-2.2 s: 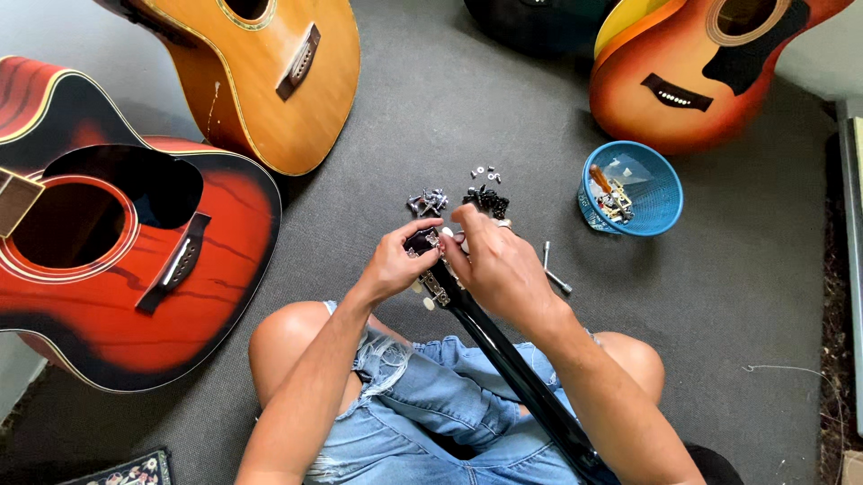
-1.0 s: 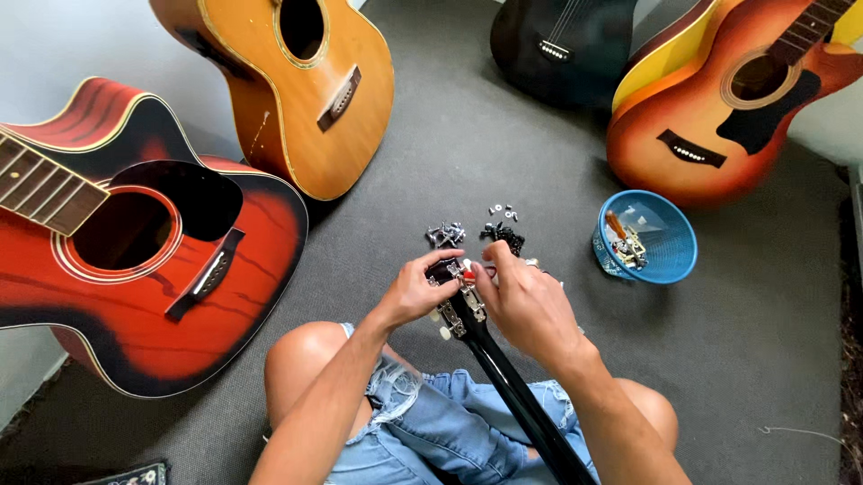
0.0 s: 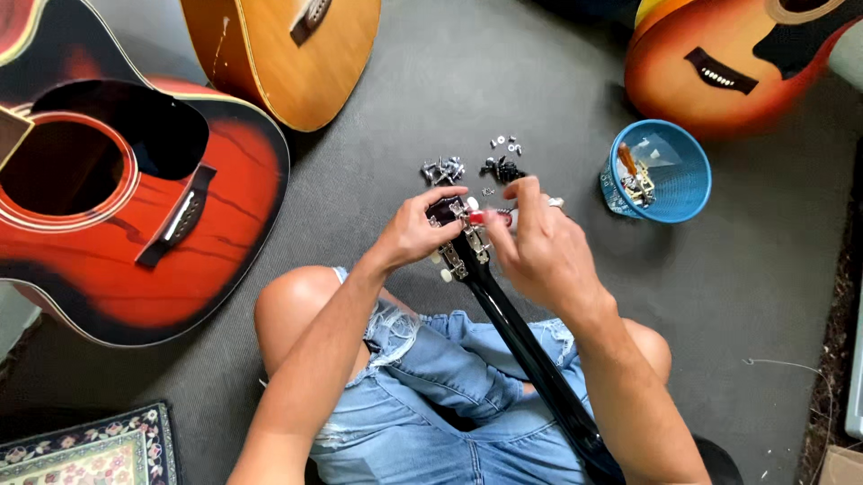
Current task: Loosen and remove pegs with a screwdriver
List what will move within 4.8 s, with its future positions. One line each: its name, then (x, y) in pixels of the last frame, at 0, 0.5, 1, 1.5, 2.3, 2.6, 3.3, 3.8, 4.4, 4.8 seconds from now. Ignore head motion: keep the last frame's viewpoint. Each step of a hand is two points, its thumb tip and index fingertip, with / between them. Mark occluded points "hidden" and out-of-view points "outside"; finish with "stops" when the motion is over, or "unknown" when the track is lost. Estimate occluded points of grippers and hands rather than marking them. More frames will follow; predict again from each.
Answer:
red screwdriver with white cap: (496, 218) (497, 216) (494, 219) (496, 216) (491, 217) (488, 216) (498, 211) (517, 199) (552, 195) (551, 229)
right hand: (490, 214)/(510, 195) (489, 215)/(506, 198) (483, 224)/(498, 194) (486, 214)/(499, 189) (477, 212)/(485, 184) (481, 220)/(487, 174) (487, 223)/(498, 183) (515, 194)/(523, 181) (549, 183)/(554, 179) (535, 230)/(537, 219)

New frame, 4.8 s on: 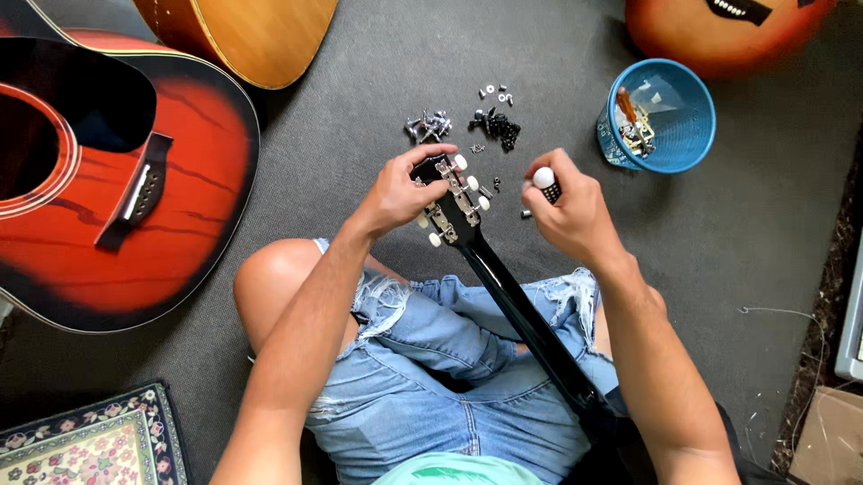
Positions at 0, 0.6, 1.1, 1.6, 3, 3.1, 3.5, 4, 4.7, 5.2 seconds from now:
red screwdriver with white cap: (546, 185) (508, 207) (481, 188) (540, 172) hidden hidden (481, 296) (498, 250) (524, 192) (525, 184)
right hand: (529, 186)/(531, 175) (480, 201)/(481, 194) (454, 183)/(461, 177) (522, 175)/(524, 168) (487, 308)/(477, 304) (479, 321)/(466, 316) (467, 311)/(461, 309) (477, 267)/(474, 258) (506, 188)/(507, 191) (493, 171)/(490, 170)

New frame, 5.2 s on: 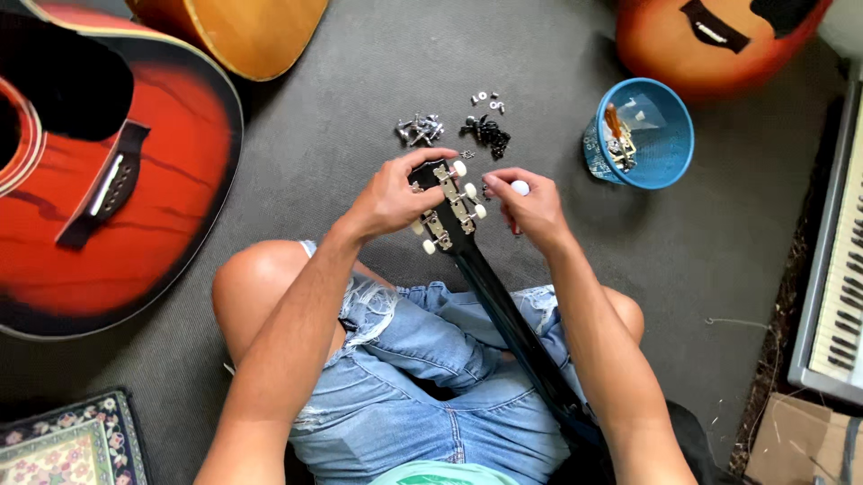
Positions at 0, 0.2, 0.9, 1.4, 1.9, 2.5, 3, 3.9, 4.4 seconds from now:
red screwdriver with white cap: (519, 193) (503, 190) (472, 173) (510, 195) (519, 197) (485, 199) (526, 228) (525, 307) (523, 305)
small metal string post: hidden hidden hidden (478, 165) (474, 185) (471, 201) stops
right hand: (488, 178)/(484, 176) (472, 174)/(469, 170) (445, 179)/(450, 171) (479, 173)/(483, 160) (495, 202)/(498, 191) (476, 203)/(476, 200) (504, 227)/(503, 221) (503, 315)/(506, 289) (503, 312)/(506, 287)

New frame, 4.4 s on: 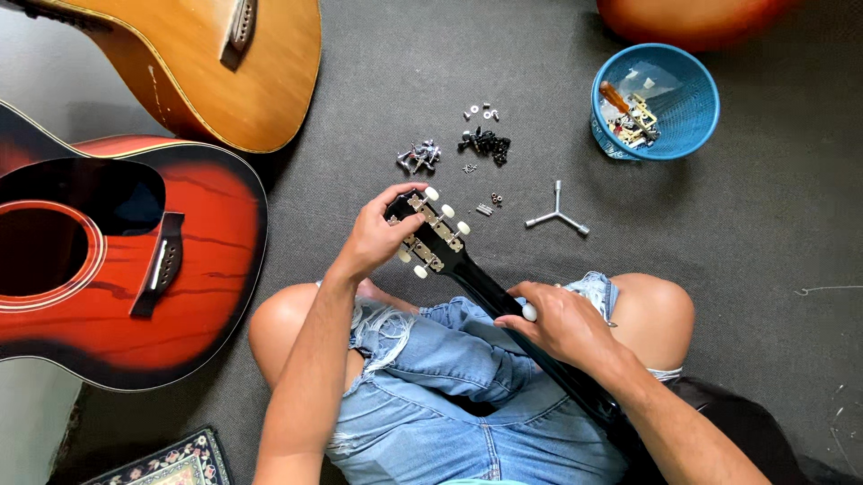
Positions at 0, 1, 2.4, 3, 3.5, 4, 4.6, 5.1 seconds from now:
red screwdriver with white cap: (529, 311) (528, 312) (526, 312) (530, 315) (532, 314) (528, 317) (494, 253) (487, 250)
left hand: (429, 221)/(430, 186) (426, 220)/(427, 186) (405, 190)/(423, 185) (398, 212)/(369, 175) (418, 245)/(422, 244) (419, 242)/(414, 236) (439, 232)/(403, 220) (456, 245)/(417, 206)
right hand: (507, 321)/(510, 296) (505, 323)/(510, 297) (505, 321)/(510, 295) (508, 322)/(512, 296) (509, 322)/(515, 295) (503, 321)/(510, 295) (465, 258)/(459, 222) (459, 253)/(456, 233)

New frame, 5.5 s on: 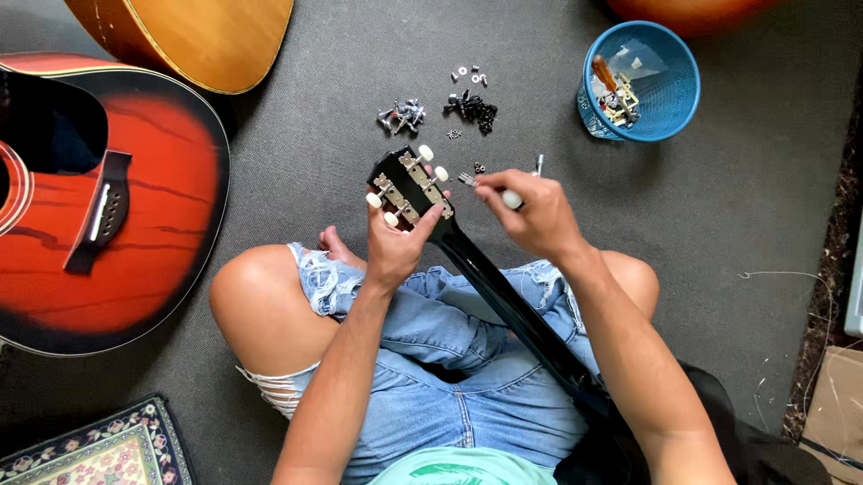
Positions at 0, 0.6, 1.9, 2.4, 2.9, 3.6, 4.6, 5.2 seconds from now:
black acoustic guitar: (523, 321) (524, 322) (517, 331) (517, 332) (516, 332) (519, 334) (529, 329) (508, 311)
red screwdriver with white cap: (511, 199) (485, 190) (461, 194) (458, 201) (459, 195) (467, 193) (494, 203) (482, 211)
tuning peg with white knob: (440, 174) (440, 174) (421, 187) (423, 188) (423, 187) (432, 185) (476, 206) (470, 204)
left hand: (443, 208)/(407, 168) (432, 208)/(408, 177) (420, 203)/(400, 184) (421, 201)/(402, 181) (419, 202)/(407, 181) (431, 200)/(408, 177) (429, 192)/(416, 177) (435, 193)/(419, 182)
right hand: (480, 193)/(476, 185) (474, 194)/(478, 193) (429, 179)/(426, 170) (429, 182)/(425, 173) (429, 181)/(424, 169) (434, 177)/(429, 169) (482, 209)/(482, 202) (474, 214)/(479, 213)

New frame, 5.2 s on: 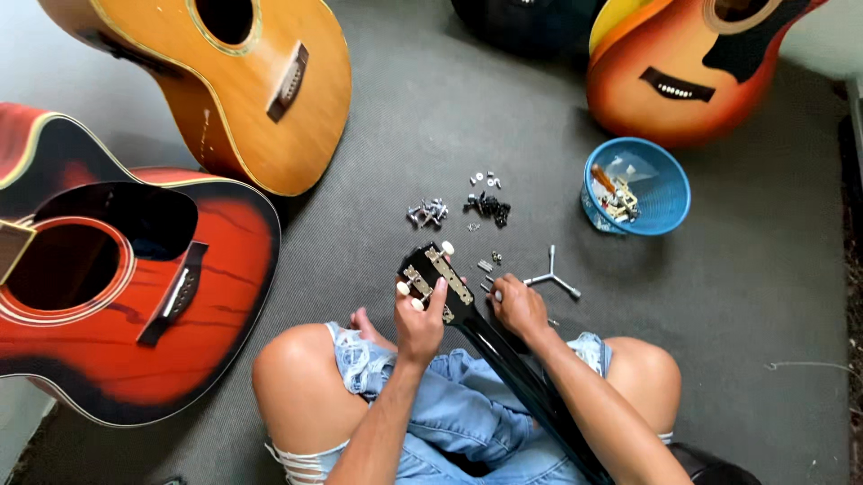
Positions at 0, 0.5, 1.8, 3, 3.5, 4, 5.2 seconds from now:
black acoustic guitar: (526, 388) (531, 400) (509, 395) (510, 395) (510, 396) (521, 394) (530, 397)
red screwdriver with white cap: (498, 295) (501, 284) (455, 275) (456, 273) (458, 276) (479, 261) (506, 300)
tuning peg with white knob: (446, 249) (446, 249) (429, 257) (428, 257) (429, 265) (442, 253) (493, 282)
left hand: (457, 277)/(443, 268) (445, 278)/(432, 270) (416, 271)/(398, 254) stops
right hand: (491, 297)/(495, 297) (490, 282)/(495, 282) (432, 254)/(431, 245) (431, 253)/(428, 244) (435, 258)/(435, 253) (450, 244)/(450, 236) (493, 306)/(495, 300)

